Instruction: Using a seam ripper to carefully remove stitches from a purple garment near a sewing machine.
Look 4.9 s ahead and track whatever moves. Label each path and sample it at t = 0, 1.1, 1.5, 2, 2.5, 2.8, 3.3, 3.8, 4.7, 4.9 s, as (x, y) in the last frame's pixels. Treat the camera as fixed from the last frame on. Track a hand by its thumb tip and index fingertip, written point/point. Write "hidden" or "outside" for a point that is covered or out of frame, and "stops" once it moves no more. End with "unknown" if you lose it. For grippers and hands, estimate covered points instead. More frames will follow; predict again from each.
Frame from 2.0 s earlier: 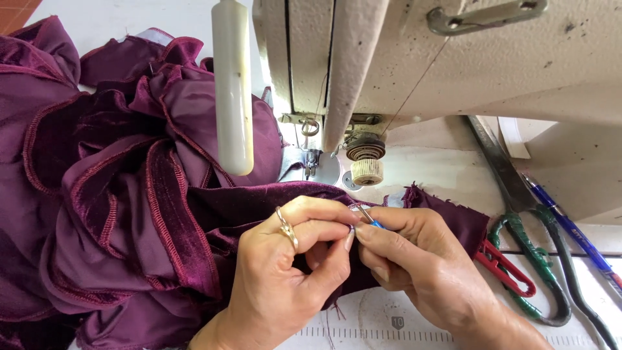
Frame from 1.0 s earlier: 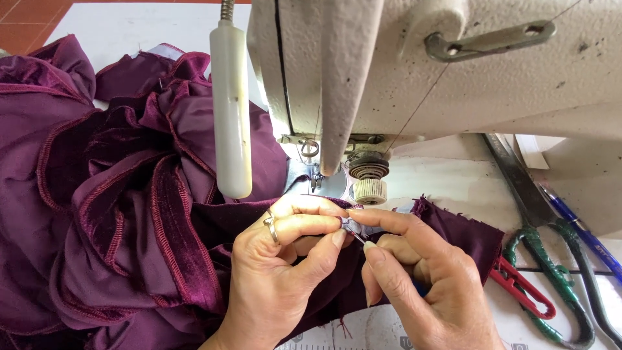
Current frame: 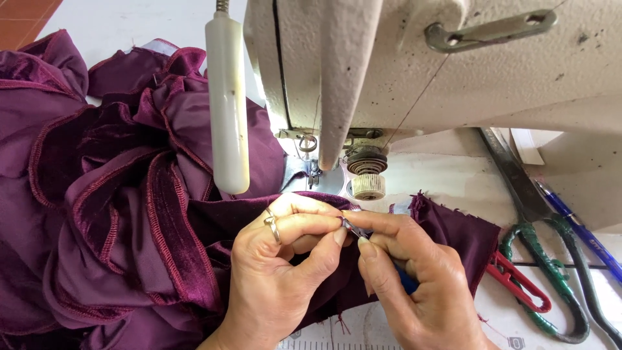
blue-handled seam ripper: (404, 278) (422, 246) (411, 248) (399, 239) (424, 233) (441, 215) (421, 275) (424, 276) (414, 278) (415, 277)
left hand: (343, 230)/(346, 230) (337, 232)/(338, 230) (339, 231)/(345, 231) (349, 243)/(360, 247) (353, 243)/(355, 248) (353, 253)/(353, 257) (337, 235)/(336, 238) (338, 234)/(339, 233) (338, 229)/(340, 230) (340, 230)/(339, 227)
right hand: (368, 249)/(348, 215) (386, 236)/(386, 214) (369, 238)/(381, 242) (369, 232)/(374, 252) (391, 226)/(398, 238) (410, 208)/(411, 220) (373, 246)/(349, 228) (375, 245)/(352, 225) (371, 247)/(347, 218) (373, 244)/(351, 219)

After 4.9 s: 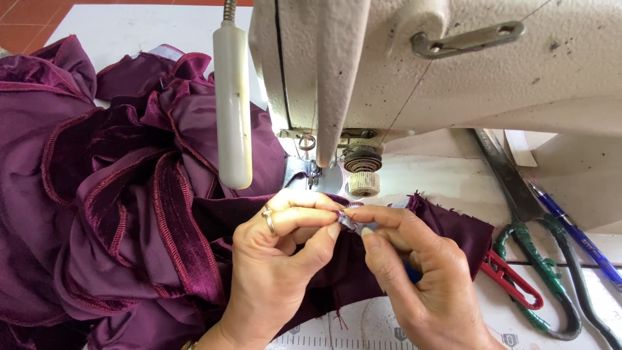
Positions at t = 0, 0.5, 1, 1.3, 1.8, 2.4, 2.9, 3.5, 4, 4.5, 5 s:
blue-handled seam ripper: (409, 272) (407, 273) (399, 274) (401, 276) (406, 278) (400, 275) (401, 274) (401, 278) (415, 272) (402, 249) (400, 251)
left hand: (338, 227)/(336, 224) (336, 227)/(337, 226) (334, 227)/(334, 234) (335, 226)/(337, 229) (337, 229)/(337, 229) (339, 223)/(339, 224) (341, 231)/(338, 227) (342, 232)/(339, 235) (354, 238)/(348, 242) (343, 234)/(342, 239) (348, 239)/(346, 243)
right hand: (370, 240)/(348, 217) (368, 243)/(345, 217) (361, 248)/(343, 220) (360, 247)/(343, 218) (369, 243)/(349, 216) (361, 247)/(345, 216) (367, 244)/(350, 217) (369, 246)/(354, 221) (379, 235)/(362, 219) (362, 244)/(355, 229) (363, 245)/(356, 234)

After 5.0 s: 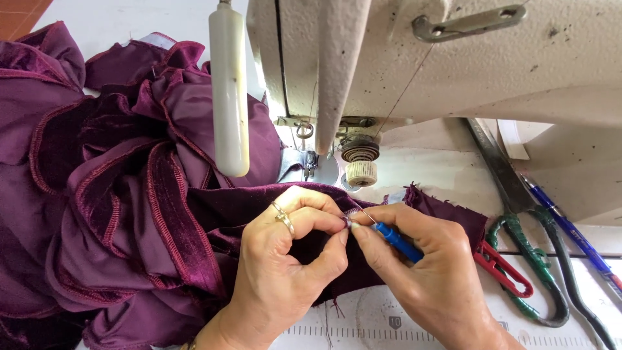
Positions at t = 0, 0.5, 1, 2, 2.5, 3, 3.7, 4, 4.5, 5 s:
blue-handled seam ripper: (396, 240) (402, 233) (404, 230) (403, 232) (400, 234) (401, 244) (402, 259) (402, 260) (403, 259) (399, 253)
left hand: (344, 228)/(343, 232) (341, 229)/(329, 213) (345, 228)/(328, 227) (359, 236)/(348, 221) (352, 225)/(348, 229) (335, 214)/(329, 231) (328, 210)/(328, 232) (331, 212)/(332, 231) (333, 213)/(334, 230) (345, 224)/(347, 240)
right hand: (360, 234)/(352, 224) (367, 224)/(364, 230) (369, 220)/(366, 224) (365, 224)/(369, 231) (363, 227)/(369, 237) (376, 232)/(344, 211) (359, 233)/(336, 202) (358, 233)/(337, 204) (362, 233)/(340, 210) (363, 230)/(347, 221)

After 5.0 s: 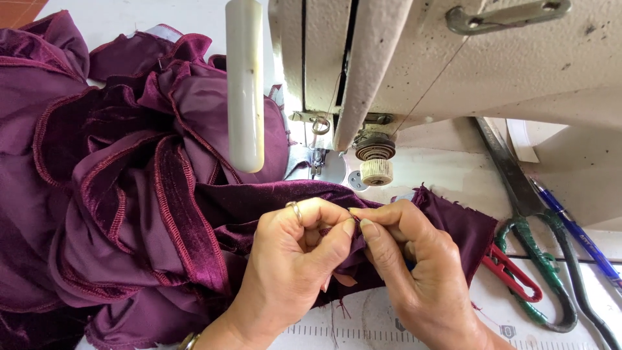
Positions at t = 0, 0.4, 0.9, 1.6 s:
blue-handled seam ripper: (408, 255) (410, 247) (412, 236) (415, 259)
left hand: (354, 224)/(355, 241) (360, 227)/(360, 239) (350, 225)/(349, 239) (344, 219)/(348, 230)
right hand: (371, 230)/(355, 221) (388, 208)/(362, 207) (374, 221)/(371, 225) (374, 231)/(348, 203)

